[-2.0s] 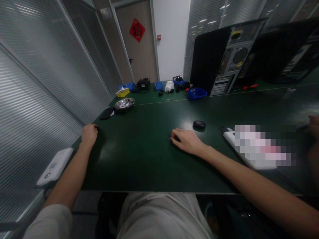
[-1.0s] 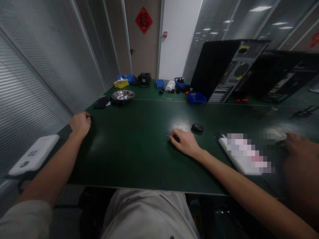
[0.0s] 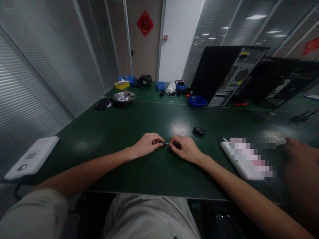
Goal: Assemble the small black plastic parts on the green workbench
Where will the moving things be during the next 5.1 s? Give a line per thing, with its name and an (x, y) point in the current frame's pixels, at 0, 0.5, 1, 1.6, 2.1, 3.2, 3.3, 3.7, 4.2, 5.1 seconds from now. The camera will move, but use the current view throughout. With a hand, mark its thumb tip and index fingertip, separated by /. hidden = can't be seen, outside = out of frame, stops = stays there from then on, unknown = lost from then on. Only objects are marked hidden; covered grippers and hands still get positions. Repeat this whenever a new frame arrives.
small black plastic part: (160, 143) (161, 144) (160, 144) (161, 142) (161, 142) (160, 147) (162, 147) (145, 128) (92, 114) (127, 126)
left hand: (163, 145)/(165, 143) (163, 146)/(164, 145) (163, 147)/(165, 145) (163, 145)/(166, 142) (163, 144)/(166, 141) (162, 151)/(168, 147) (164, 150)/(169, 148) (141, 130)/(145, 127) (93, 116)/(92, 114) unknown

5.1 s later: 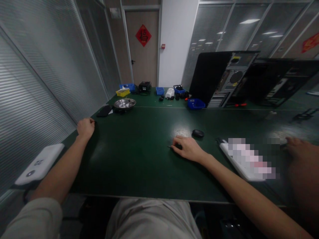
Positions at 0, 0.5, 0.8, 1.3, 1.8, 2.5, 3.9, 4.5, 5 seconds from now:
small black plastic part: (127, 131) (151, 138) (159, 147) (159, 148) (159, 148) (160, 148) (102, 123) (92, 124) (92, 123)
right hand: (173, 147)/(175, 147) (172, 146)/(173, 146) (171, 149)/(172, 148) (169, 149)/(170, 149) (166, 149)/(167, 149) (168, 147)/(169, 147) (174, 147)/(176, 146) stops

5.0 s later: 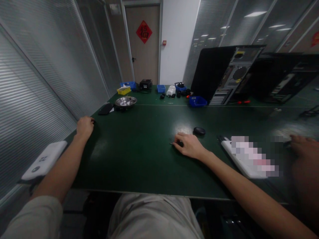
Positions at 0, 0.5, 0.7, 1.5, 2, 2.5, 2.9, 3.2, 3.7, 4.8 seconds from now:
small black plastic part: (94, 121) (93, 122) (92, 122) (90, 122) (91, 122) (92, 122) (93, 122) (93, 123) hidden (160, 148)
small black piece with metal tip: (178, 143) (178, 143) (178, 143) (179, 144) (179, 143) (179, 143) (179, 143) (179, 143) (178, 143) (174, 148)
right hand: (175, 145)/(176, 144) (175, 144)/(177, 144) (175, 145)/(177, 144) (175, 145)/(176, 144) (175, 145)/(176, 144) (175, 145)/(176, 144) (175, 145)/(176, 144) (175, 145)/(176, 144) (175, 145)/(176, 144) (170, 149)/(170, 148)

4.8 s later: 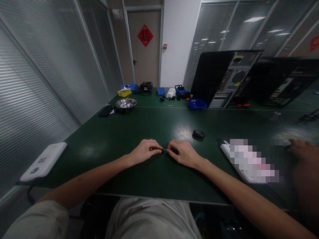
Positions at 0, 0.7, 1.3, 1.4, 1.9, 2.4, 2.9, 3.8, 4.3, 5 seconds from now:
small black plastic part: (159, 150) (159, 151) (159, 150) (159, 150) (162, 149) (107, 124) (90, 125) (91, 126) (98, 127) (159, 150)
small black piece with metal tip: (173, 150) (171, 151) (172, 149) (172, 149) (179, 144) (178, 145) (178, 145) (179, 145) (179, 145) (175, 148)
left hand: (162, 152)/(164, 150) (163, 153)/(165, 151) (163, 152)/(168, 148) (163, 152)/(168, 148) (166, 152)/(168, 149) (110, 126)/(110, 124) (92, 126)/(92, 124) (92, 127)/(91, 126) (98, 126)/(96, 125) (163, 153)/(162, 151)
right hand: (169, 151)/(169, 151) (165, 151)/(166, 151) (168, 149)/(168, 148) (168, 149)/(169, 149) (175, 146)/(178, 147) (174, 146)/(177, 147) (174, 147)/(177, 147) (174, 147)/(177, 147) (174, 147)/(177, 147) (170, 148)/(172, 149)

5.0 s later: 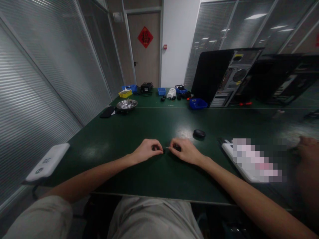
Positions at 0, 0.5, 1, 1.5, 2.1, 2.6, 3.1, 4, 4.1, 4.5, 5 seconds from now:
small black plastic part: (159, 150) (160, 150) (159, 150) (159, 151) (159, 151) (160, 153) (135, 131) (95, 125) (96, 126) (94, 126) (159, 148)
left hand: (163, 153)/(163, 151) (162, 153)/(164, 150) (162, 152)/(164, 150) (164, 154)/(166, 153) (162, 153)/(168, 146) (164, 155)/(167, 152) (135, 133)/(138, 130) (94, 126)/(97, 125) (95, 126)/(97, 125) (96, 126)/(95, 126) (159, 148)/(159, 146)

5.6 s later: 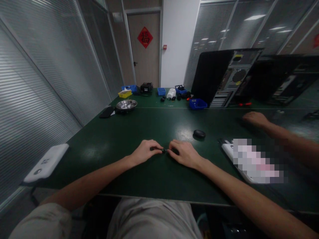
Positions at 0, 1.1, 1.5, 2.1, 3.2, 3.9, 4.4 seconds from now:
small black plastic part: (159, 150) (160, 149) (158, 150) (153, 143) (96, 125) stops
small black piece with metal tip: (174, 151) (173, 147) (176, 150) (180, 148) stops
left hand: (162, 153)/(164, 150) (163, 153)/(169, 146) (161, 154)/(167, 148) (151, 144)/(156, 141) (97, 126)/(98, 124) stops
right hand: (169, 151)/(170, 151) (169, 148)/(169, 148) (172, 151)/(174, 150) (176, 151)/(178, 150) stops

